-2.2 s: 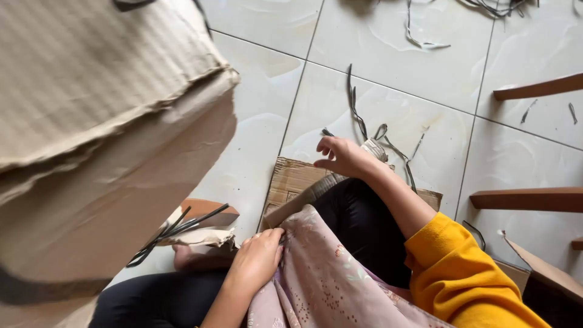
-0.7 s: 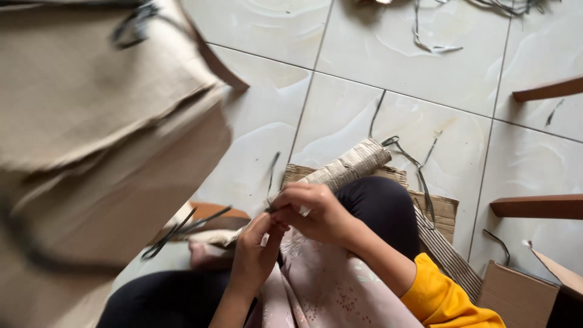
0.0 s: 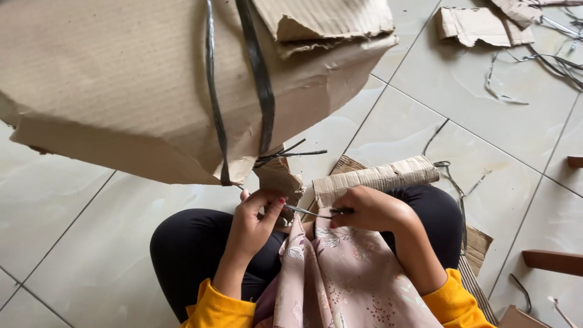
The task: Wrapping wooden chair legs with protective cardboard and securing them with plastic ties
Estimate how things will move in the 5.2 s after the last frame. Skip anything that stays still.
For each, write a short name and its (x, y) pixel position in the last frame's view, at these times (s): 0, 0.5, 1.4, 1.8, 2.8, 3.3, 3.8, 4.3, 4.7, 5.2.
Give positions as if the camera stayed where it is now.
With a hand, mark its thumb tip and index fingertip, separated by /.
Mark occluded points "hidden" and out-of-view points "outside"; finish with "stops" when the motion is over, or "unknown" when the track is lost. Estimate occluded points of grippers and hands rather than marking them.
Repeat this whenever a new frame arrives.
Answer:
short dark plastic tie: (308, 212) (291, 211) (287, 176) (281, 172) (259, 193) (258, 189) (274, 184) (284, 174) (275, 194) (275, 186)
corrugated cardboard leg wrap: (281, 180) (281, 178) (273, 186) (261, 193) (225, 187) (225, 187) (225, 187) (261, 168) stops
left hand: (285, 199)/(288, 200) (299, 166)/(280, 179) (268, 184)/(269, 165) (237, 181)/(236, 168) (237, 203)/(248, 204) (241, 209)/(242, 209) (277, 189)/(279, 183) (279, 184)/(286, 180) (274, 185)/(282, 181) (272, 188)/(279, 186)
right hand: (329, 226)/(347, 221) (297, 218)/(298, 220) (285, 175)/(285, 170) (278, 177)/(286, 180) (262, 186)/(280, 179) (266, 177)/(284, 175) (281, 181)/(283, 179) (286, 188)/(281, 165) (279, 176)/(273, 170) (285, 187)/(283, 178)

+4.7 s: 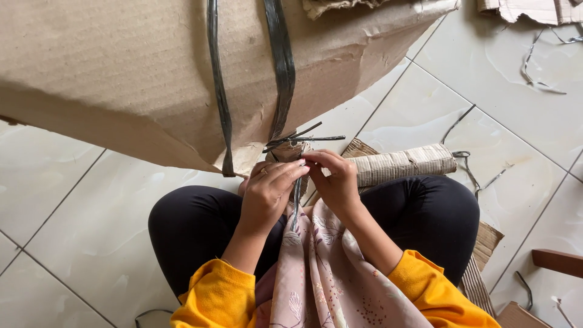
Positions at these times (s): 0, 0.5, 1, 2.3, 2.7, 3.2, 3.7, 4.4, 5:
short dark plastic tie: (299, 182) (300, 173) (304, 163) (305, 144) (313, 157) (301, 152) (296, 151) (291, 155) (291, 153)
corrugated cardboard leg wrap: (290, 153) (288, 154) (294, 172) stops
left hand: (299, 172)/(309, 169) (297, 176)/(305, 174) (287, 167)/(293, 167) (295, 163)/(300, 167) (298, 156)/(300, 146) (292, 158)/(295, 151) (291, 159)/(292, 157) (282, 164)/(277, 161) (286, 164)/(284, 158)
right hand: (304, 162)/(299, 155) (309, 174)/(308, 165) (328, 148)/(311, 157) (323, 121)/(315, 131) (318, 167)/(314, 171) (299, 156)/(303, 152) (299, 159)/(297, 163) (303, 169)/(292, 168) (298, 160)/(291, 158)

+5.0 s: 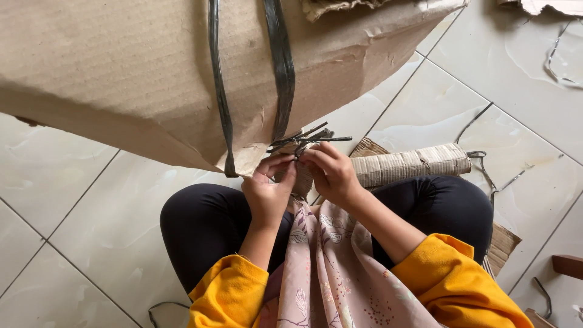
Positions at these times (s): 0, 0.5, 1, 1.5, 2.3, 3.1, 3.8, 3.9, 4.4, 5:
short dark plastic tie: (300, 153) (301, 153) (344, 90) stops
thin dark plastic tie: (473, 121) (473, 121) (473, 121) (473, 121) (473, 121) (415, 154) (326, 161) (362, 140) (359, 137) (348, 139)
corrugated cardboard leg wrap: (301, 178) (301, 178) (301, 178) (301, 178) (301, 178) (301, 178) (301, 178) (302, 165) (324, 168) (319, 153)
left hand: (296, 164)/(293, 158) (279, 165)/(254, 146) (343, 214)/(337, 207) (395, 216)/(395, 213) (470, 219)/(478, 215) (408, 201)/(414, 189) (287, 182)/(272, 174) (317, 179)/(289, 170) (330, 156)/(320, 146) (329, 137)/(316, 132)
right hand: (307, 160)/(300, 158) (323, 144)/(318, 149) (378, 192)/(385, 171) (426, 189)/(433, 172) (452, 177)/(460, 153) (449, 185)/(454, 182) (386, 148)/(389, 145) (375, 149)/(380, 146) (360, 143)/(363, 144) (352, 112)/(347, 112)

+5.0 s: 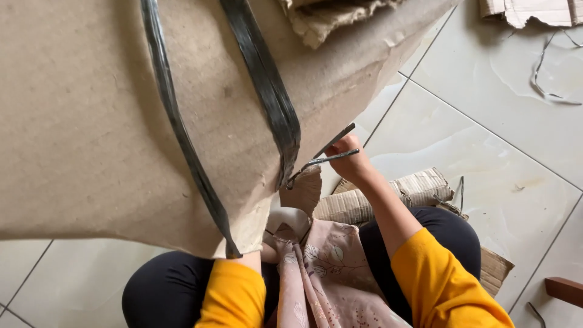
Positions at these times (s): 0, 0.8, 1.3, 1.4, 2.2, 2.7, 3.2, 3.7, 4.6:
thin dark plastic tie: (328, 170) (311, 176) (329, 161) (326, 173) (318, 169) hidden hidden hidden (324, 174)
corrugated cardboard leg wrap: (302, 188) (294, 185) (303, 187) (304, 184) (303, 183) (288, 186) (291, 185) (269, 229) (269, 229)
left hand: (309, 172)/(296, 165) (296, 198)/(294, 191) (302, 191)/(278, 177) (333, 183)/(310, 171) (317, 179)/(302, 173) (320, 184)/(304, 175) (277, 190)/(268, 181) (264, 221)/(256, 205) (240, 220)/(237, 211)
right hand: (331, 146)/(326, 147) (295, 189)/(306, 170) (329, 167)/(326, 164) (316, 182)/(314, 173) (312, 174)/(317, 170) (282, 192)/(298, 179) (287, 193)/(303, 178) (325, 168)/(324, 157) (360, 183)/(367, 171)

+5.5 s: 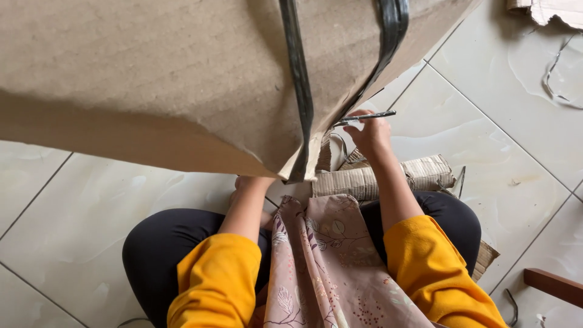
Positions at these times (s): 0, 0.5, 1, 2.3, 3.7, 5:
thin dark plastic tie: (343, 143) (325, 142) (323, 148) (311, 168) (320, 140) (310, 148)
left hand: (245, 167)/(242, 165) (255, 171)/(251, 172) (265, 182)/(264, 176) (307, 184)/(319, 182) (303, 151)/(308, 143) (304, 147)/(314, 142)
right hand: (344, 130)/(350, 120) (323, 140)/(325, 133) (325, 152)/(326, 147) (294, 153)/(304, 145) (310, 154)/(304, 126) (316, 149)/(315, 146)

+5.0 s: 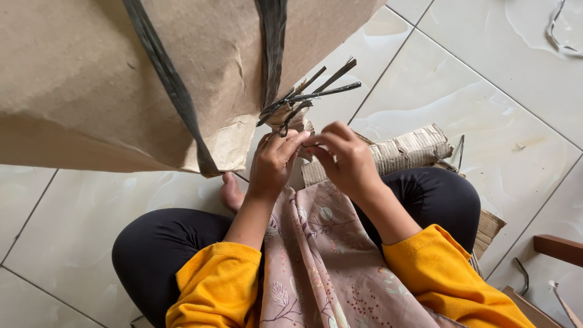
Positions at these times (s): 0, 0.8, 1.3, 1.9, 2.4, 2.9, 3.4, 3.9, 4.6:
thin dark plastic tie: (305, 143) (306, 146) (303, 143) (313, 126) (304, 128) (309, 119) (312, 114) (313, 135) (311, 136)
corrugated cardboard leg wrap: (290, 120) (290, 120) (290, 120) (290, 120) (290, 120) (290, 120) (329, 87) (323, 91) (313, 94)
left hand: (300, 142)/(310, 135) (305, 141)/(309, 146) (307, 136)/(307, 144) (309, 142)/(309, 152) (299, 136)/(302, 146) (303, 130)/(305, 137) (312, 122)/(310, 126) (309, 125)/(311, 125) (309, 127)/(307, 131)
right hand: (311, 144)/(309, 141) (311, 139)/(302, 130) (306, 126)/(305, 136) (320, 104)/(313, 117) (321, 103)/(316, 107) (325, 92)/(317, 108) (324, 100)/(322, 113) (318, 142)/(317, 142) (313, 121)/(315, 131)

